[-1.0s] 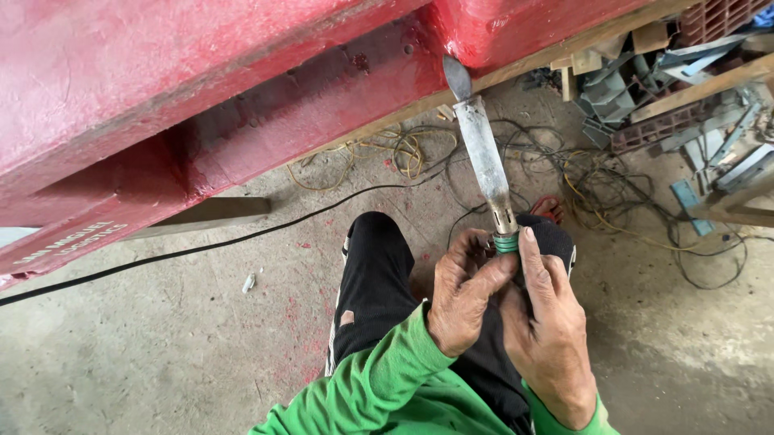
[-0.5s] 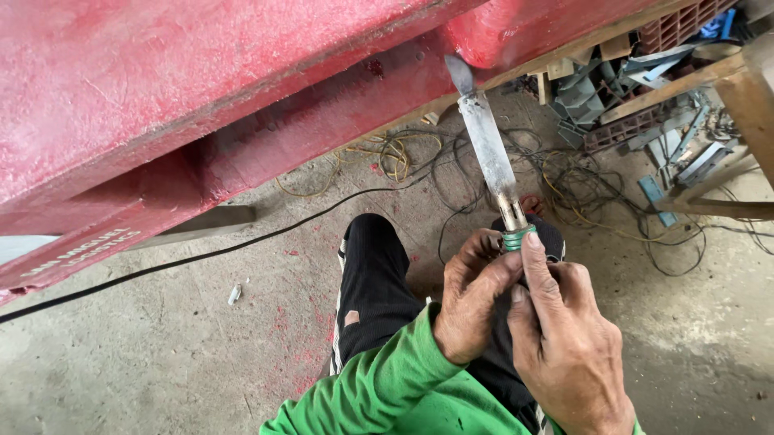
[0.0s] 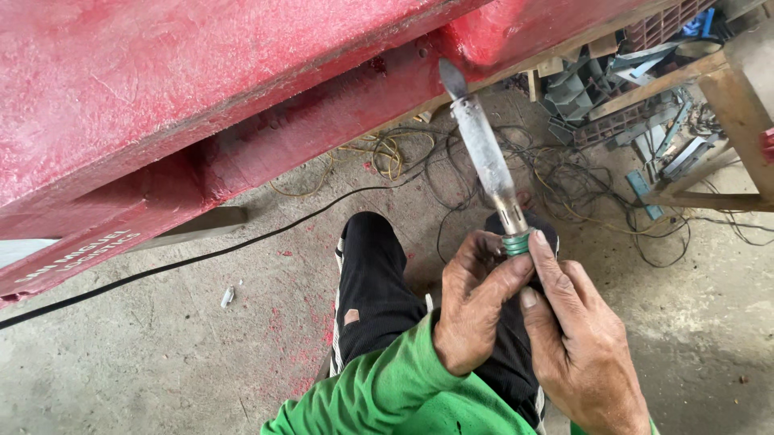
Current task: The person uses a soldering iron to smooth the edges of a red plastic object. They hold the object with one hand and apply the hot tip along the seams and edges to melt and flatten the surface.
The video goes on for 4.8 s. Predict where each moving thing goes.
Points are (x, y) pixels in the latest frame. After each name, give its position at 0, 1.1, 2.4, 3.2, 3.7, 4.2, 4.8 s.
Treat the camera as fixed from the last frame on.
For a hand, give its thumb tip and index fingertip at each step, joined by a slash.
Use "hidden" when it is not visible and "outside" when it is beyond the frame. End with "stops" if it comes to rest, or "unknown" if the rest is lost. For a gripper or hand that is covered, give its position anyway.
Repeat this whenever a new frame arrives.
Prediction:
soldering iron with green and black handle: (508, 205) (486, 218) (465, 315) hidden hidden outside outside
left hand: (522, 262)/(517, 252) (506, 272)/(495, 264) (463, 397)/(455, 362) unknown
right hand: (530, 298)/(539, 235) (508, 306)/(515, 244) (460, 372)/(473, 326) outside outside outside outside

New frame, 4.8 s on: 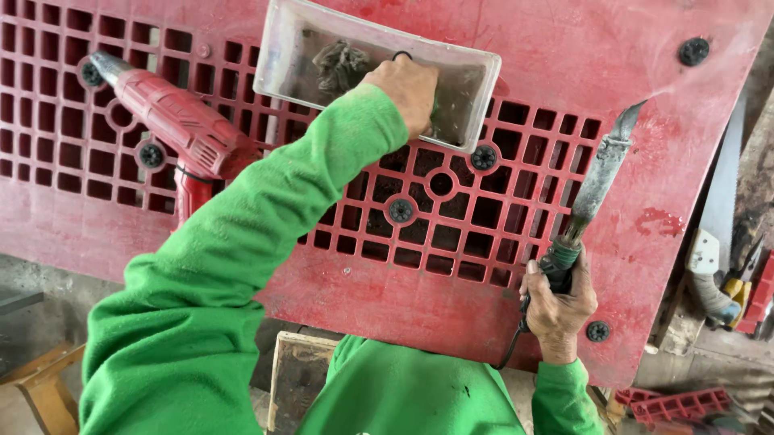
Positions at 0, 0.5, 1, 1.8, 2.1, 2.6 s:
soldering iron with green and black handle: (579, 217) (605, 241) (607, 257) (622, 290) (621, 285) (610, 295)
wet green rag: (432, 117) (405, 83) (435, 218) (463, 341) (425, 324) hidden
left hand: (422, 115)/(418, 90) (396, 81)/(398, 70) unknown
right hand: (534, 262)/(564, 233) (562, 285)/(582, 258) (582, 313)/(590, 284) (598, 316)/(614, 286) (601, 293)/(600, 286) (617, 279)/(611, 289)

